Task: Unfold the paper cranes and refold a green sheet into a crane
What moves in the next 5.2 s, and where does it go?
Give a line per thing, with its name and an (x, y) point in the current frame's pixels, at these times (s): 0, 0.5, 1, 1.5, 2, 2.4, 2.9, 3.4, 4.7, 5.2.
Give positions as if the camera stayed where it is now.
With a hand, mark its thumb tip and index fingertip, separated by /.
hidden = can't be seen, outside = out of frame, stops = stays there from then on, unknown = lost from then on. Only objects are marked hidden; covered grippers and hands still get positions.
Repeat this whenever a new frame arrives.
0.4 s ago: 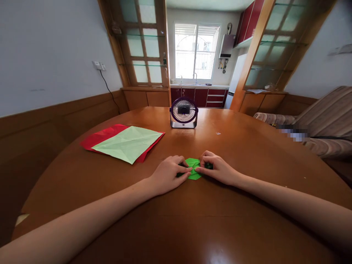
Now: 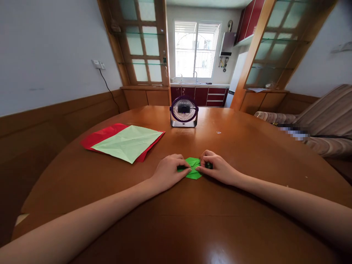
left hand: (190, 169)/(191, 170) (190, 169)/(191, 172) (190, 169)/(191, 171) (189, 169)/(192, 170) (190, 170)/(192, 171) (188, 171)/(193, 171) (187, 172)/(195, 172) (186, 171)/(195, 171) (190, 180)/(191, 176) (193, 178)/(196, 172)
right hand: (197, 168)/(204, 171) (196, 167)/(203, 171) (196, 167)/(202, 171) (196, 166)/(203, 171) (196, 165)/(203, 171) (196, 165)/(204, 171) (200, 166)/(202, 166) (204, 178)/(194, 176) (217, 173)/(210, 173) (210, 177)/(201, 169)

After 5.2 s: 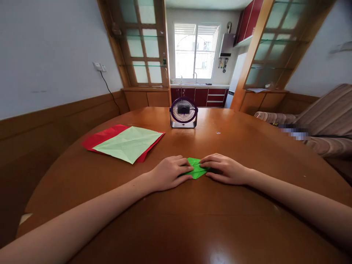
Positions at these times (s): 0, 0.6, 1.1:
bright green folded origami paper: (195, 168) (194, 166) (188, 165)
left hand: (192, 177)/(195, 172) (191, 173)/(194, 166) (186, 159)/(185, 160)
right hand: (208, 176)/(200, 169) (203, 159)/(200, 161) (199, 158)/(200, 159)

